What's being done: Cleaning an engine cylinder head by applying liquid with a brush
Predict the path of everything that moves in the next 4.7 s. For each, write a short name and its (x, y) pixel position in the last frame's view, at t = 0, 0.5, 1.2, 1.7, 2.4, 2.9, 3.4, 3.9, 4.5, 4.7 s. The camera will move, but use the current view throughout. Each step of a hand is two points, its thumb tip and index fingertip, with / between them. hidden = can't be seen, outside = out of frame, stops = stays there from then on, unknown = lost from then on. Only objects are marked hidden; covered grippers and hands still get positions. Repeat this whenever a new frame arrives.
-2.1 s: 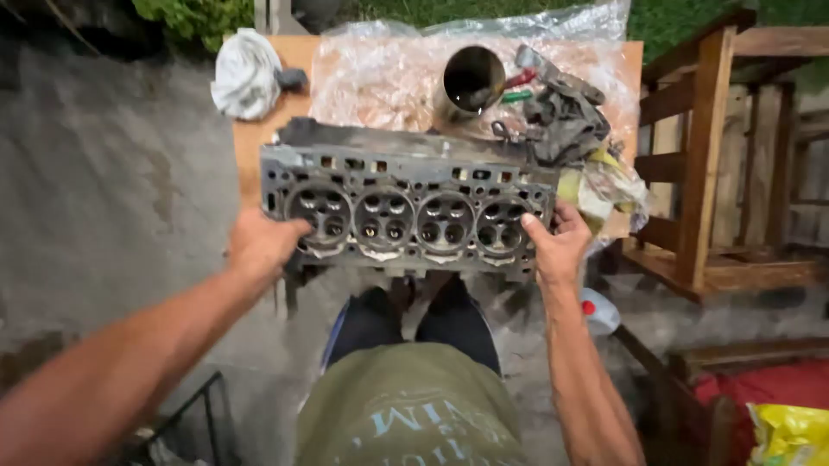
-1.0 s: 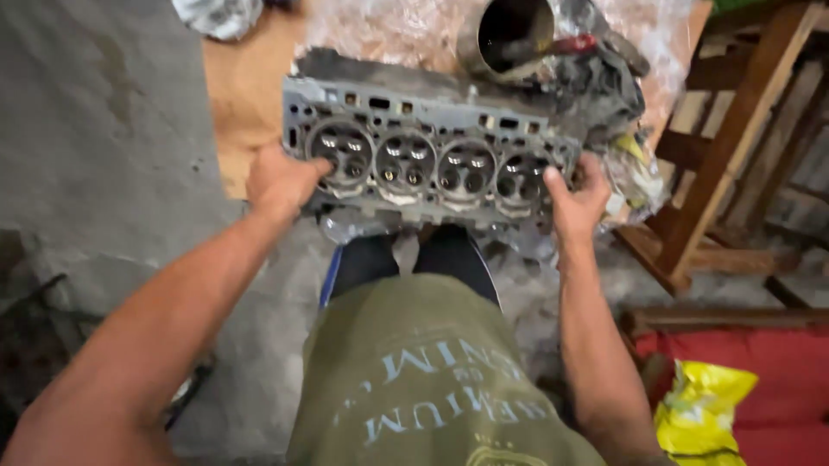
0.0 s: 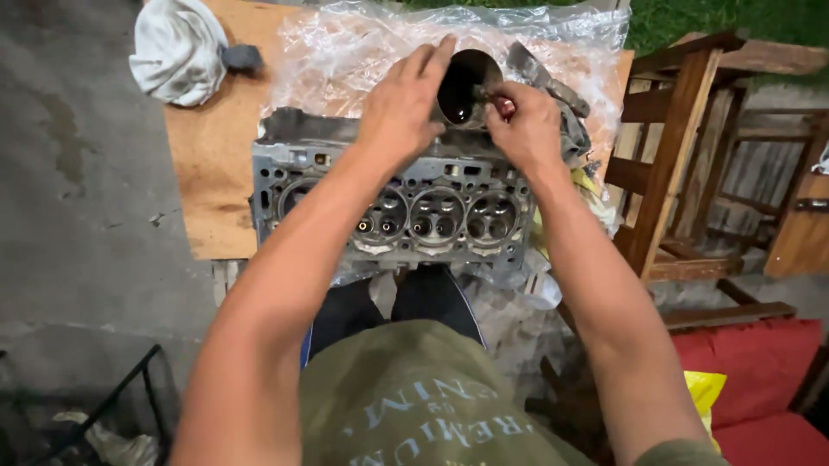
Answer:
open metal tin can: (466, 88) (471, 99) (472, 91) (487, 51) (406, 146) (332, 211) (342, 239) (335, 218) (345, 215) (364, 211)
red-handled paintbrush: (494, 101) (508, 78) (506, 84) (591, 56) (488, 233) (326, 337) (316, 423) (353, 367) (450, 337) (488, 330)
left hand: (436, 133)/(445, 40) (446, 111)/(469, 65) (460, 133)/(472, 39) (462, 114)/outside (396, 225)/(316, 112) (330, 294)/(245, 206) (311, 307)/(257, 234) (345, 300)/(246, 229) (384, 263)/(276, 247) (402, 252)/(297, 243)
right hand: (491, 107)/(488, 90) (497, 79)/(491, 74) (491, 98)/(499, 67) (546, 69)/(543, 43) (474, 184)/(494, 149) (348, 263)/(351, 247) (389, 310)/(391, 295) (381, 271)/(375, 263) (455, 236)/(454, 233) (487, 235)/(487, 230)

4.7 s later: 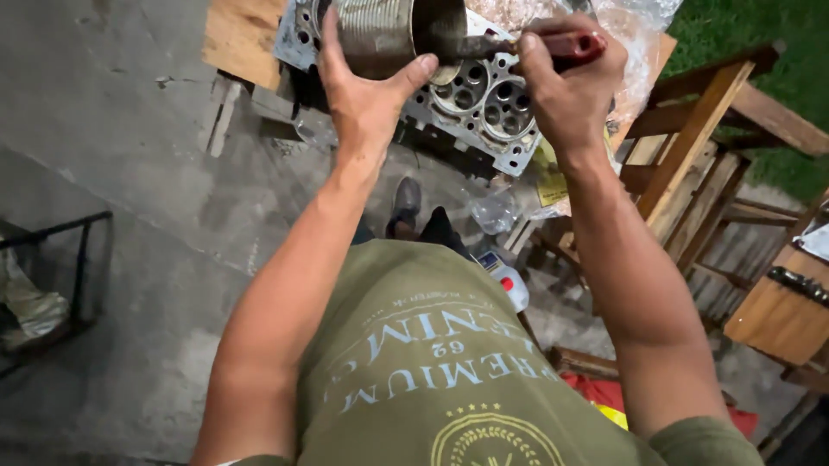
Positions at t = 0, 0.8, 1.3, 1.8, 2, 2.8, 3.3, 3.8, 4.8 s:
open metal tin can: (399, 34) (333, 66) (302, 91) (302, 94) (295, 92) (291, 102) (289, 106) (295, 93) (340, 87)
red-handled paintbrush: (516, 47) (537, 68) (547, 77) (504, 80) (513, 90) (495, 97) (491, 78) (563, 105) (558, 105)
left hand: (427, 63)/(329, 13) (326, 105)/(270, 87) (294, 133)/(240, 108) (294, 132)/(241, 105) (289, 134)/(233, 104) (284, 141)/(229, 110) (278, 144)/(224, 114) (286, 136)/(231, 100) (333, 128)/(276, 86)
right hand: (524, 39)/(525, 36) (551, 67)/(550, 66) (563, 77)/(561, 75) (514, 85)/(515, 82) (514, 92)/(515, 88) (503, 94)/(505, 93) (500, 70)/(497, 72) (569, 103)/(569, 98) (566, 116)/(564, 115)

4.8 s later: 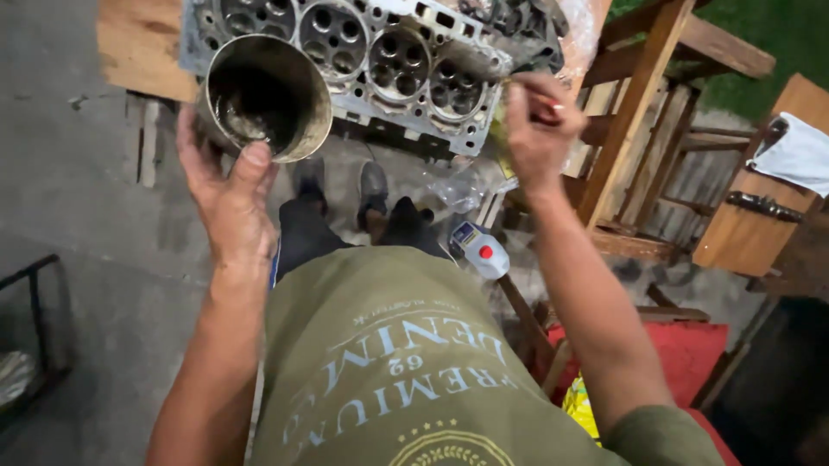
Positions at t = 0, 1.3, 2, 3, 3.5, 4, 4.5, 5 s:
open metal tin can: (266, 100) (236, 100) (142, 74) (72, 37) (70, 37) (105, 22) (145, 11) (62, 5)
red-handled paintbrush: (505, 80) (451, 65) (417, 66) (294, 28) outside (153, 3) outside outside
left hand: (266, 149)/(191, 110) (238, 153)/(163, 121) (139, 123)/(66, 89) (77, 90)/outside (72, 88)/outside (147, 75)/(10, 18) (213, 69)/(34, 2) (107, 52)/outside
right hand: (515, 92)/(513, 90) (459, 78)/(463, 73) (422, 63)/(420, 60) (293, 27)/(296, 20) outside (149, 17)/(136, 1) outside outside

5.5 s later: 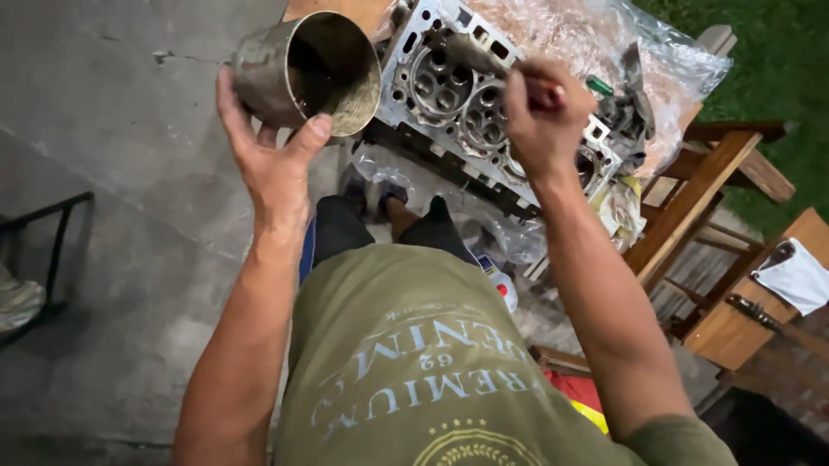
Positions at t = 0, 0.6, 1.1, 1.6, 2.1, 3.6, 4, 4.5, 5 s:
open metal tin can: (308, 74) (296, 83) (290, 89) (289, 91) (292, 92) (284, 104) (300, 112) (316, 121) (312, 133)
red-handled paintbrush: (505, 71) (527, 82) (485, 93) (479, 92) (509, 97) (511, 103) (527, 117) (460, 152) (485, 139)
left hand: (324, 120)/(224, 73) (311, 129)/(213, 83) (304, 135)/(207, 90) (300, 138)/(208, 96) (305, 137)/(210, 95) (301, 151)/(202, 113) (314, 157)/(218, 121) (332, 162)/(238, 126) (329, 174)/(236, 142)
right hand: (520, 74)/(517, 73) (531, 85)/(530, 80) (495, 94)/(493, 89) (485, 96)/(483, 90) (513, 101)/(515, 95) (514, 91)/(511, 93) (521, 110)/(519, 108) (479, 167)/(464, 151) (488, 146)/(477, 137)

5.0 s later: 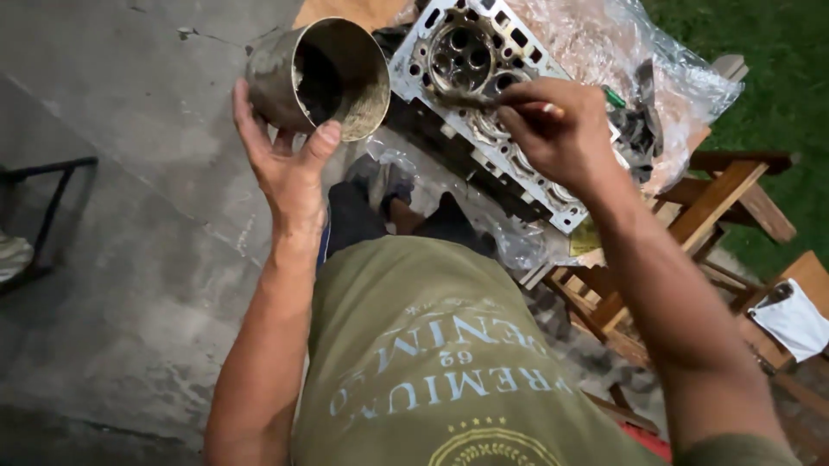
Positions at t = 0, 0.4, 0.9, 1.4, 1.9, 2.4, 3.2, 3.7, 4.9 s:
open metal tin can: (319, 80) (338, 70) (346, 65) (393, 88) (433, 98) (388, 82) (323, 79) (352, 83) (445, 120)
red-handled paintbrush: (495, 105) (519, 128) (533, 138) (524, 132) (571, 149) (534, 170) (505, 144) (567, 199) (662, 220)
left hand: (332, 124)/(240, 81) (350, 117)/(258, 70) (360, 116)/(269, 64) (409, 138)/(317, 66) (442, 150)/(363, 63) (395, 127)/(316, 49) (325, 130)/(245, 55) (354, 133)/(281, 60) (452, 160)/(378, 91)
right hand: (497, 113)/(487, 102) (517, 139)/(510, 129) (535, 146)/(529, 134) (525, 147)/(524, 135) (584, 151)/(578, 145) (534, 173)/(534, 163) (513, 158)/(512, 145) (564, 208)/(569, 197) (659, 225)/(662, 221)

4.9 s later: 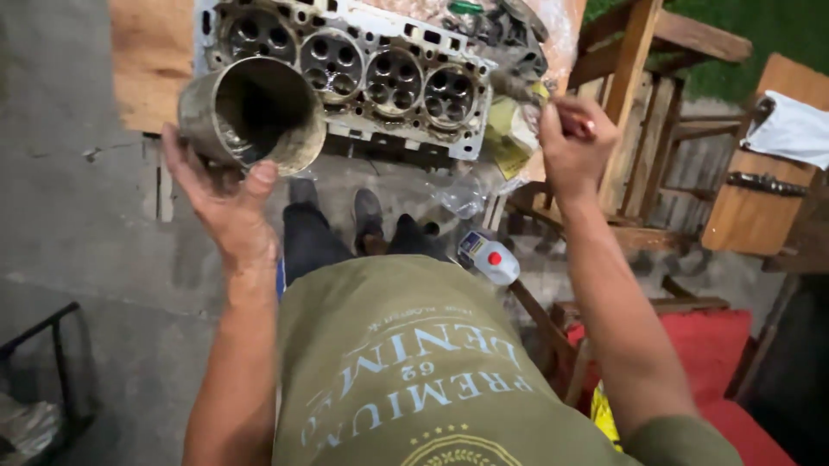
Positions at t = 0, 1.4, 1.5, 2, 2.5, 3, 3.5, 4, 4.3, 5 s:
open metal tin can: (253, 116) outside outside (149, 22) (152, 28) (132, 28) outside outside outside outside
red-handled paintbrush: (541, 104) (324, 30) (268, 43) (190, 55) (367, 71) (421, 72) (350, 75) (347, 56) (289, 20) (293, 64)
left hand: (283, 151)/(164, 122) (127, 56)/outside (143, 64)/outside (187, 98)/outside (189, 90)/(44, 7) (165, 90)/(14, 3) (47, 49)/outside (47, 51)/outside (34, 51)/outside (2, 55)/outside
right hand: (542, 110)/(541, 105) (333, 45)/(330, 36) (273, 52)/(270, 40) (185, 67)/(180, 58) (374, 77)/(373, 72) (416, 85)/(412, 80) (360, 95)/(360, 83) (326, 57)/(327, 58) (274, 37)/(272, 28) (278, 91)/(274, 85)

